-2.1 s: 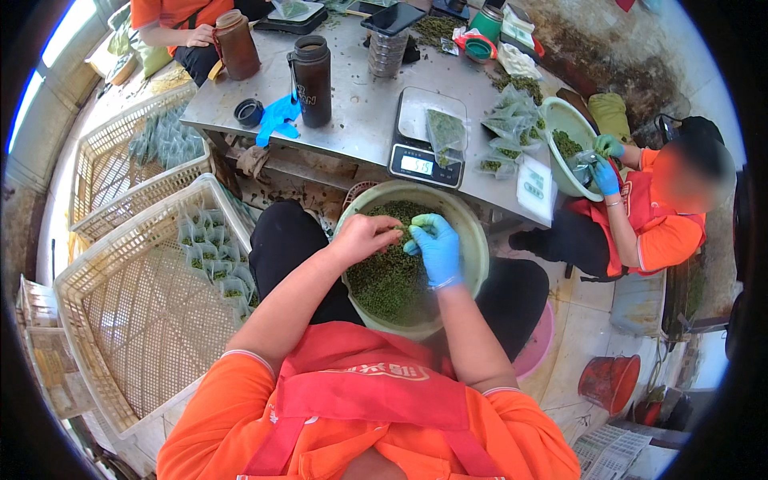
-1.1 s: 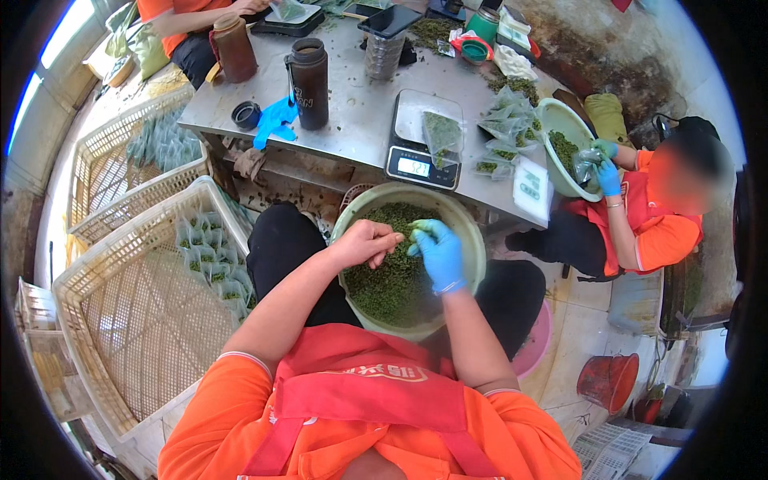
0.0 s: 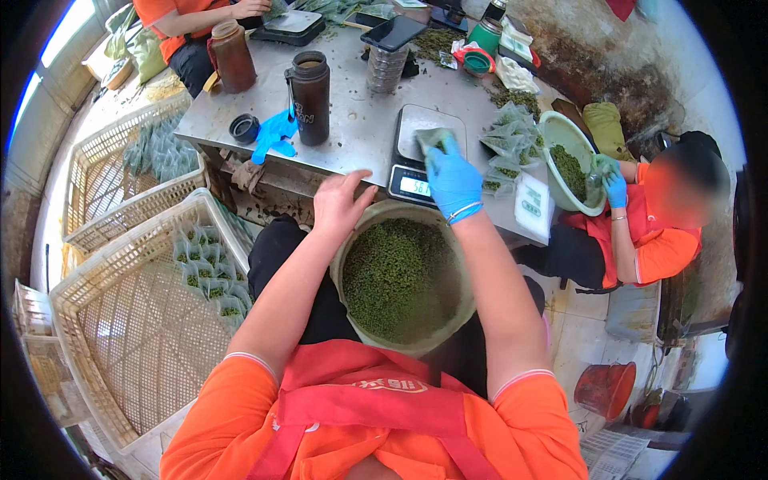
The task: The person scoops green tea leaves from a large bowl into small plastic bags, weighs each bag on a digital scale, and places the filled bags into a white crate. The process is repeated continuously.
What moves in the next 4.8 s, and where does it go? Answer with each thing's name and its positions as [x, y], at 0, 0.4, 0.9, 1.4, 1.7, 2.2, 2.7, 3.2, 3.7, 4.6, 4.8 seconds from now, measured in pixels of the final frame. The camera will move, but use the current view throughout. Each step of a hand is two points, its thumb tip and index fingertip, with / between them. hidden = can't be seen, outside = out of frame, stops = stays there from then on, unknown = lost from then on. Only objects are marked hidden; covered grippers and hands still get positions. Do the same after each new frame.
small clear bag of green tea leaves: [434, 143] [379, 174] [373, 179] [365, 173] [364, 171] [192, 229] [212, 296] hidden hidden hidden hidden
small clear bag of green tea leaves: hidden hidden hidden [523, 154] [482, 123] [425, 146] stops
left hand: [373, 187]/[364, 170] [371, 193]/[360, 164] [370, 195]/[359, 169] [381, 188]/[353, 166] [366, 179]/[348, 166] [190, 235]/[184, 228] [219, 298]/[202, 300] [211, 267]/[196, 254] [393, 289]/[396, 278] [403, 274]/[402, 249] [401, 268]/[402, 260]
right hand: [426, 164]/[425, 157] [378, 190]/[375, 184] [404, 203]/[396, 183] [533, 150]/[532, 144] [493, 127]/[490, 113] [409, 263]/[406, 246] [390, 302]/[386, 289] [390, 324]/[385, 319] [407, 291]/[407, 286] [414, 260]/[410, 254] [425, 257]/[421, 252]

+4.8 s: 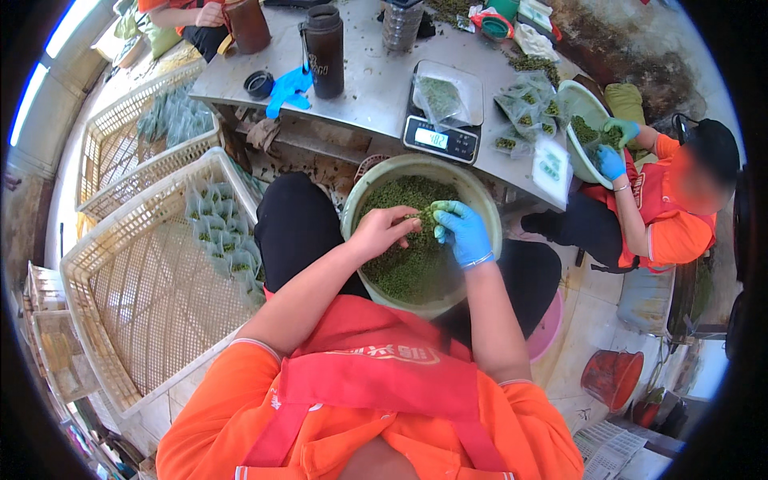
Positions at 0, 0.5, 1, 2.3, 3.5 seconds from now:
left hand: [414, 222]/[415, 215] [409, 225]/[408, 219] [408, 221]/[408, 217] [408, 220]/[406, 204] [438, 231]/[445, 229]
right hand: [438, 212]/[434, 206] [443, 136]/[446, 122] [431, 192]/[435, 179] [431, 159]/[430, 160] [451, 179]/[453, 166]

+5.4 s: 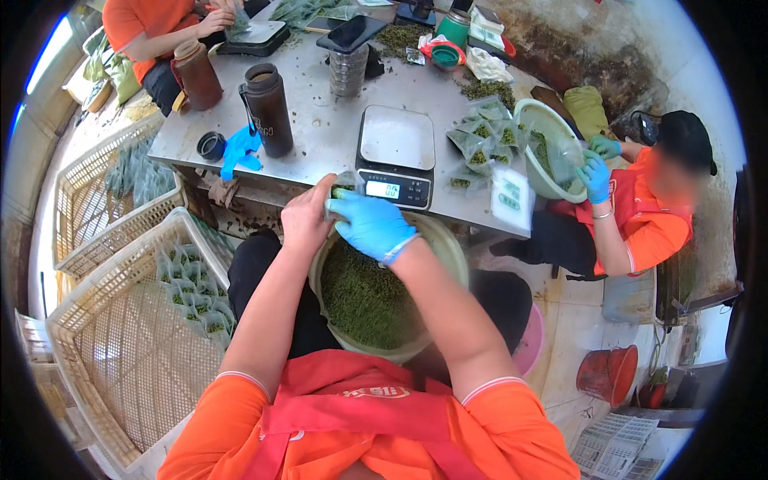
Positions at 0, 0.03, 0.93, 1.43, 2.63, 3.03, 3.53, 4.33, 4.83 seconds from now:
small clear bag of green tea leaves: [347, 186] [341, 188] [225, 209] [174, 332] hidden hidden hidden hidden hidden
left hand: [337, 208]/[331, 175] [337, 206]/[326, 176] [221, 218]/[217, 206] [187, 333]/[184, 343] [348, 263]/[344, 251] [338, 258]/[333, 249] [348, 269]/[345, 255] [364, 276]/[365, 270] [367, 281]/[368, 271]
right hand: [342, 222]/[334, 206] [350, 218]/[342, 201] [422, 161]/[427, 142] [387, 259]/[381, 246] [395, 252]/[393, 243] [385, 280]/[388, 268] [395, 271]/[394, 266] [418, 165]/[423, 156] [415, 174]/[424, 160]

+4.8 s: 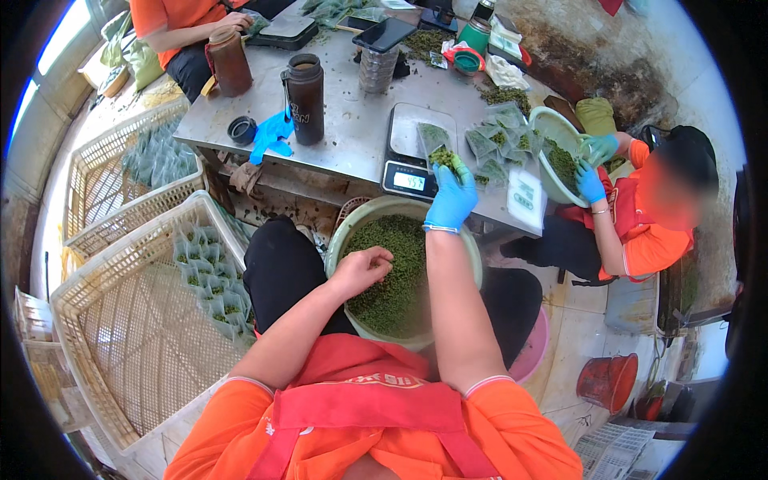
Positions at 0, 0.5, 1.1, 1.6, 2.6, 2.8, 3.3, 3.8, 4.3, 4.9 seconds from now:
left hand: [388, 269]/[389, 260] [385, 270]/[387, 260] [387, 271]/[387, 262] [388, 270]/[388, 260] [390, 270]/[393, 248] [398, 266]/[400, 255] [389, 258]/[387, 255] [382, 243]/[382, 232] [354, 191]/[353, 184] [418, 180]/[441, 159]
right hand: [441, 169]/[450, 157] [438, 171]/[434, 162] [449, 153]/[480, 131] [406, 207]/[429, 180] [410, 265]/[409, 258] [412, 266]/[408, 257] [450, 195]/[445, 184] [440, 236]/[439, 222] [438, 190]/[443, 175] [434, 168]/[441, 164]

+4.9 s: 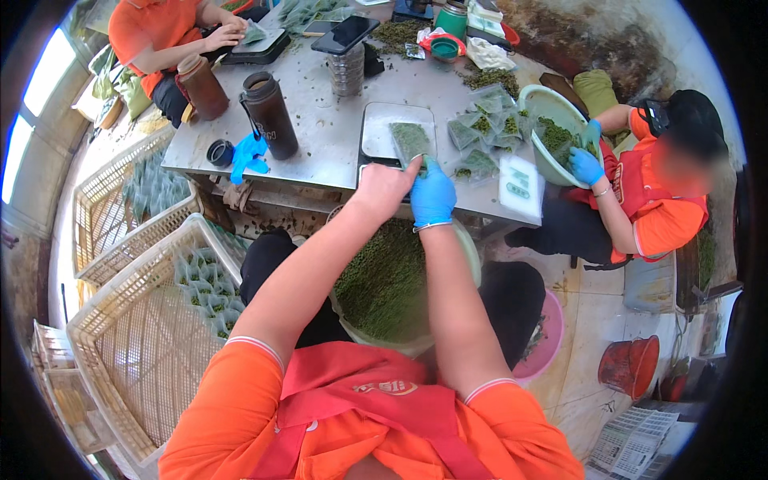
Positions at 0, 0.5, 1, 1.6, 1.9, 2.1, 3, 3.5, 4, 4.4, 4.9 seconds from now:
small clear bag of green tea leaves: [410, 142] [411, 142] [410, 145] [410, 145] [410, 145] [410, 145] [345, 180] [350, 182] [355, 186] [354, 188] [329, 180]
left hand: [397, 182]/[419, 157] [393, 169]/[409, 154] [395, 214]/[404, 197] [377, 250]/[374, 249] [387, 257]/[371, 250] [343, 194]/[338, 193] [344, 196]/[334, 167] [344, 196]/[340, 167] [345, 198]/[342, 170] [348, 206]/[342, 173] [345, 189]/[313, 170]
right hand: [414, 166]/[422, 161] [412, 164]/[418, 165] [413, 222]/[412, 220] [392, 262]/[396, 260] [404, 257]/[410, 243] [419, 195]/[420, 180] [349, 202]/[343, 194] [354, 197]/[347, 188] [356, 209]/[351, 197] [352, 212]/[343, 198] [490, 166]/[490, 160]

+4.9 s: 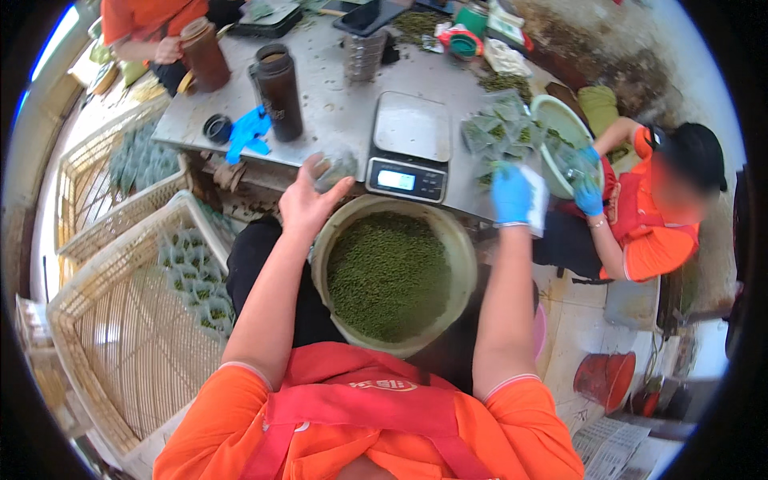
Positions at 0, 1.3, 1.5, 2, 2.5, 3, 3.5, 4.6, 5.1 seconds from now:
small clear bag of green tea leaves: [335, 168] [227, 335] hidden hidden hidden hidden hidden hidden hidden
small clear bag of green tea leaves: [488, 178] [426, 128] stops
left hand: [352, 180]/[317, 155] [236, 335]/[212, 327] [220, 335]/[204, 323] [225, 347]/[225, 342] [215, 278]/[209, 269] [389, 231]/[399, 203] [384, 233]/[385, 226] stops
right hand: [499, 172]/[500, 165] [387, 290]/[390, 280] [382, 316]/[385, 305] [389, 302]/[389, 300] [417, 226]/[423, 207] [412, 216]/[411, 215] [422, 228]/[418, 224] [428, 192]/[426, 178] [434, 172]/[432, 153]

